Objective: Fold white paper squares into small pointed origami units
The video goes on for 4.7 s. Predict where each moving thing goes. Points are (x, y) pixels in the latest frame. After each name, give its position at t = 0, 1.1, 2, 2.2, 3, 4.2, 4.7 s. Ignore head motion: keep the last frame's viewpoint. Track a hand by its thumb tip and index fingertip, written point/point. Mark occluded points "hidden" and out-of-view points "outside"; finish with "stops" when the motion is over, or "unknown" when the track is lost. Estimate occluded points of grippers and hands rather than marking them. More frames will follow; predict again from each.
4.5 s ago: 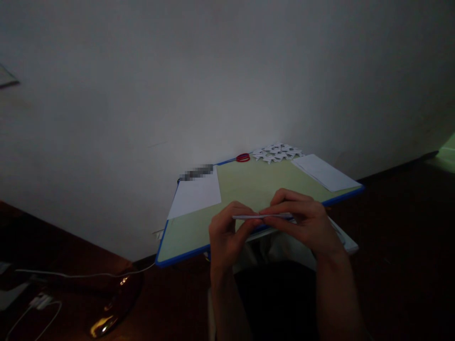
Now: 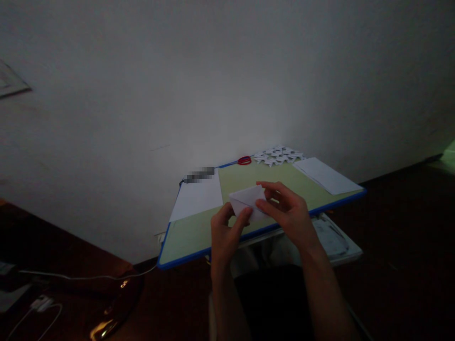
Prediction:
folded white origami paper: (250, 201) (247, 208) (246, 210) (247, 209) (247, 206) (251, 214) (259, 211)
left hand: (249, 210)/(247, 212) (255, 212)/(248, 205) (245, 201)/(240, 195) (245, 201)/(240, 195) (253, 209)/(243, 195) (256, 212)/(253, 204) (256, 211)/(252, 208)
right hand: (258, 202)/(258, 186) (256, 205)/(249, 190) (254, 202)/(246, 189) (255, 202)/(247, 191) (261, 211)/(256, 211) (255, 210)/(253, 196) (259, 203)/(255, 191)

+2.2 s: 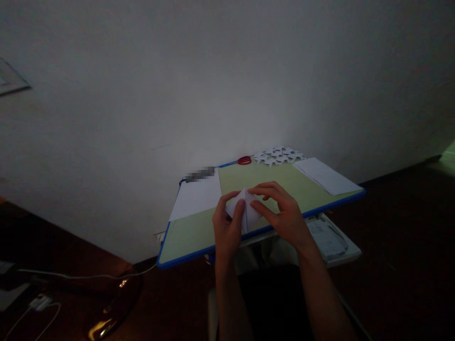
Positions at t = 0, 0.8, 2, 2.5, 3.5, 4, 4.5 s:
folded white origami paper: (246, 209) (246, 206) (250, 214) (258, 211) stops
left hand: (244, 201)/(240, 195) (252, 209)/(242, 195) (255, 211)/(252, 204) (255, 211)/(251, 208) (252, 202)/(248, 204) (251, 203)/(249, 205) (258, 208)/(248, 199)
right hand: (254, 202)/(247, 191) (260, 211)/(254, 211) (254, 210)/(252, 196) (258, 203)/(254, 191) (256, 203)/(254, 199) (256, 203)/(254, 200) (261, 199)/(258, 200)

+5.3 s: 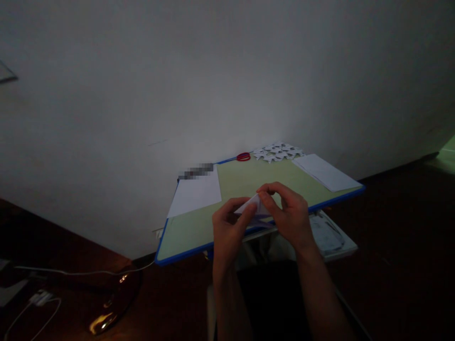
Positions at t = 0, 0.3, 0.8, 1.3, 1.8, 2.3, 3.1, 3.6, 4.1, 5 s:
folded white origami paper: (257, 209) (258, 209) (256, 209) (254, 210) (256, 212) (255, 214) (240, 204) (240, 203) (250, 223) (250, 230)
left hand: (257, 206)/(255, 203) (261, 209)/(256, 203) (260, 209)/(255, 204) (258, 212)/(252, 206) (249, 206)/(255, 208) (256, 209)/(254, 210) (233, 199)/(231, 201) (235, 196)/(233, 200) (251, 211)/(249, 211) (250, 216)/(247, 219)
right hand: (262, 194)/(259, 196) (262, 194)/(259, 196) (259, 193)/(257, 194) (257, 195)/(254, 196) (258, 196)/(255, 196) (256, 199)/(253, 199) (257, 205)/(251, 199) (258, 202)/(253, 199) (270, 221)/(250, 218) (261, 235)/(256, 235)

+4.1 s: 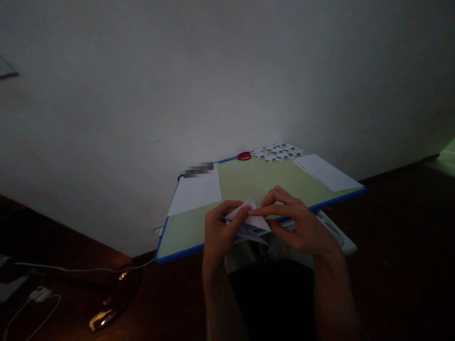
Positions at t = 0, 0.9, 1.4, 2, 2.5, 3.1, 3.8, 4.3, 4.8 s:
folded white origami paper: (249, 222) (248, 229) (250, 216) (246, 213) (247, 213) (247, 215) (247, 213) (250, 219) (258, 224)
left hand: (250, 209)/(248, 209) (249, 215)/(246, 217) (249, 208)/(247, 205) (240, 203)/(238, 200) (242, 203)/(241, 200) (240, 202)/(239, 201) (242, 204)/(241, 201) (244, 207)/(245, 206) (253, 212)/(253, 213)
right hand: (269, 220)/(248, 216) (260, 234)/(255, 234) (254, 206)/(256, 201) (257, 210)/(245, 200) (255, 209)/(245, 198) (250, 207)/(244, 196) (250, 207)/(245, 199) (252, 210)/(253, 208) (260, 215)/(262, 215)

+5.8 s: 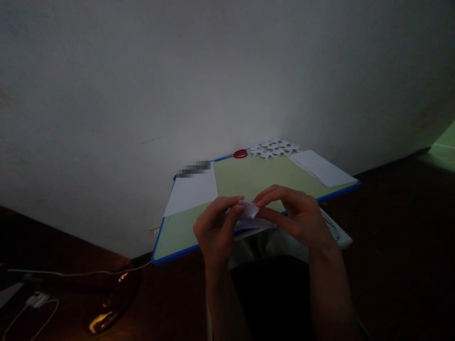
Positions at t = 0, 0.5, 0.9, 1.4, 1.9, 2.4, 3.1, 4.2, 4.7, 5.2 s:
folded white origami paper: (249, 215) (253, 223) (254, 222) (253, 218) (254, 218) (254, 219) (249, 211) (249, 212) (249, 212) (249, 216)
left hand: (241, 207)/(242, 203) (252, 211)/(253, 206) (250, 209)/(251, 205) (249, 206)/(248, 202) (252, 207)/(250, 203) (249, 202)/(246, 201) (239, 200)/(237, 199) (238, 200)/(236, 200) (243, 201)/(241, 200) (241, 203)/(242, 204)
right hand: (259, 212)/(258, 209) (266, 219)/(260, 225) (264, 217)/(256, 222) (256, 208)/(259, 210) (257, 210)/(257, 206) (254, 208)/(253, 203) (249, 209)/(245, 195) (247, 212)/(249, 203) (249, 209)/(252, 207) (248, 205)/(252, 209)

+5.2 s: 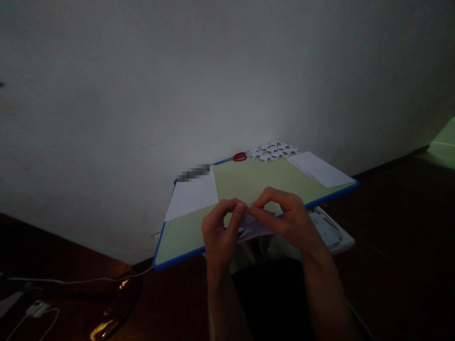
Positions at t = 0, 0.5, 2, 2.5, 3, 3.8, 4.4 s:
folded white origami paper: (252, 221) (251, 215) (254, 216) (253, 207) (251, 212) (248, 214) (247, 204)
left hand: (243, 208)/(244, 209) (247, 209)/(244, 207) (247, 212)/(247, 214) (242, 229)/(243, 199) (255, 222)/(242, 196) (244, 215)/(241, 219) (242, 209)/(236, 215)
right hand: (250, 210)/(254, 214) (251, 203)/(254, 205) (253, 200)/(255, 204) (258, 188)/(260, 189) (249, 199)/(253, 199) (249, 216)/(249, 214) (251, 203)/(252, 205)

